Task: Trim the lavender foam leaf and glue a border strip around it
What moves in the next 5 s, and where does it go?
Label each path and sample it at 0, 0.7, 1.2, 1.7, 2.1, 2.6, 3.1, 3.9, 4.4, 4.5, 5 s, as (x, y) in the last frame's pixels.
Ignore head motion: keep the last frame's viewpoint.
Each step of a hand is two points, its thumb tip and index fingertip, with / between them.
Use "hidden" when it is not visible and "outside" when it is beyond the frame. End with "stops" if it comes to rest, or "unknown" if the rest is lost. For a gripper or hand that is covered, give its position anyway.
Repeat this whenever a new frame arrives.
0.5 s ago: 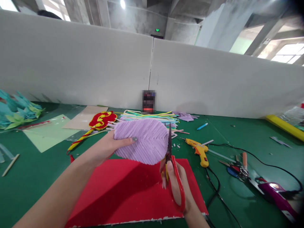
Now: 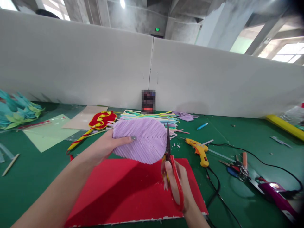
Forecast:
lavender ribbed leaf: (141, 140) (139, 139) (138, 139) (137, 140) (138, 141) (140, 143) (140, 143) (140, 140) (139, 128) (138, 131) (135, 146)
red and yellow handled scissors: (170, 163) (168, 162) (168, 162) (169, 164) (168, 164) (168, 163) (168, 162) (172, 160) (171, 154) (170, 153) (177, 160)
left hand: (135, 137)/(135, 130) (133, 136)/(133, 129) (132, 136)/(134, 129) (132, 135)/(133, 129) (132, 136)/(134, 130) (133, 138)/(135, 132) (133, 140)/(133, 132) (133, 139)/(133, 131) (132, 129)/(133, 125) (133, 135)/(133, 129) (133, 157)/(131, 150)
right hand: (166, 160)/(164, 172) (161, 162)/(165, 175) (161, 163)/(165, 176) (168, 162)/(161, 170) (167, 162)/(160, 173) (165, 161)/(164, 176) (165, 160)/(164, 177) (166, 159)/(168, 173) (166, 157)/(165, 162) (166, 156)/(166, 160) (172, 158)/(174, 156)

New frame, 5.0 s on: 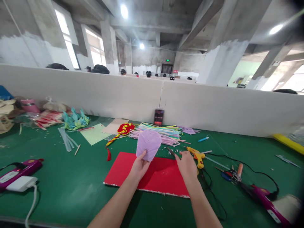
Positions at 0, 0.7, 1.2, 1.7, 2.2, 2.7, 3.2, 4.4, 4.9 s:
lavender ribbed leaf: (149, 144) (154, 152) (155, 157) (151, 158) (151, 158) (150, 157) (151, 159) stops
red and yellow handled scissors: (177, 158) (184, 165) (184, 165) (184, 165) (182, 164) (181, 162) hidden (177, 167) (175, 166)
left hand: (147, 151)/(147, 147) (148, 152)/(149, 149) (151, 156)/(151, 152) (145, 150)/(149, 151) (150, 156)/(149, 151) stops
right hand: (173, 154)/(175, 154) (164, 151)/(163, 148) (168, 150)/(165, 147) (163, 152)/(162, 148) (178, 156)/(178, 152) (181, 161)/(182, 157) unknown

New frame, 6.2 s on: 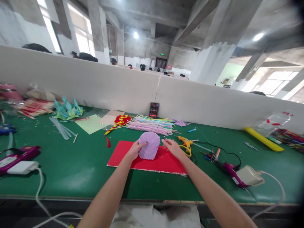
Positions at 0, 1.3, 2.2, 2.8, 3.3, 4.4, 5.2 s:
lavender ribbed leaf: (149, 146) (151, 146) (150, 147) (153, 142) (155, 140) (151, 136) (154, 125)
red and yellow handled scissors: (183, 149) (183, 149) (183, 149) (183, 149) (183, 149) (183, 149) (185, 134)
left hand: (148, 143)/(147, 140) (145, 139)/(145, 137) (145, 138)/(145, 135) (138, 134)/(146, 137) (150, 144)/(150, 140) (148, 140)/(148, 138) (151, 128)/(150, 124)

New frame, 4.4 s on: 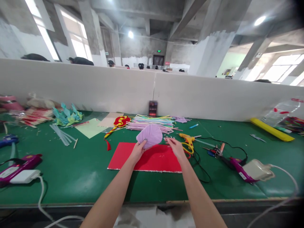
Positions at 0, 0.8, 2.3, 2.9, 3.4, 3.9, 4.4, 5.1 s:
lavender ribbed leaf: (150, 136) (152, 124) (151, 129) (151, 129) (149, 128) (150, 130) stops
red and yellow handled scissors: (185, 148) (183, 134) (166, 130) stops
left hand: (148, 140)/(148, 138) (149, 127)/(148, 124) (147, 126)/(147, 125) (147, 126)/(147, 126) (146, 125)/(145, 124) (147, 127)/(146, 127) stops
right hand: (167, 140)/(167, 138) (178, 135)/(179, 140) (166, 139)/(164, 145) (165, 137)/(165, 146) (165, 139)/(162, 144) (166, 136)/(164, 145) stops

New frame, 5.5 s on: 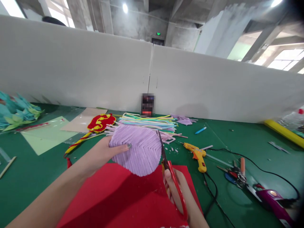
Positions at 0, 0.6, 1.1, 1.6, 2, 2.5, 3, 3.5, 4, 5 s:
lavender ribbed leaf: (136, 149) (137, 150) (137, 150) (138, 152) (138, 151) (138, 152) (134, 149) (140, 140) (136, 143) (140, 174)
red and yellow handled scissors: (167, 166) (167, 166) (167, 167) (167, 167) (167, 166) (167, 166) (168, 164) (170, 163) (169, 165) (181, 189)
left hand: (131, 145)/(132, 141) (131, 146)/(132, 142) (131, 147)/(132, 144) (132, 148)/(133, 145) (132, 148)/(132, 145) (132, 148)/(132, 145) (128, 146)/(130, 142) (134, 141)/(134, 136) (132, 153)/(129, 143) (122, 160)/(131, 150)
right hand: (163, 168)/(166, 181) (167, 168)/(164, 180) (166, 170)/(162, 177) (166, 167)/(163, 179) (165, 167)/(164, 180) (164, 168)/(164, 181) (165, 167)/(168, 181) (170, 165)/(171, 161) (175, 163)/(172, 162) (151, 172)/(150, 161)

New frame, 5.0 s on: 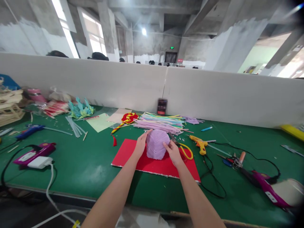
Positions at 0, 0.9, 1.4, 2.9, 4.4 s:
lavender ribbed leaf: (157, 144) (154, 144) (143, 137) (153, 142) (162, 135)
left hand: (148, 133)/(152, 130) (148, 136)/(147, 133) (140, 133)/(141, 130) (146, 135)/(145, 131) (157, 143)/(156, 138)
right hand: (164, 144)/(163, 140) (176, 142)/(176, 138) (180, 149)/(180, 144) (171, 137)/(170, 140) (168, 139)/(167, 136)

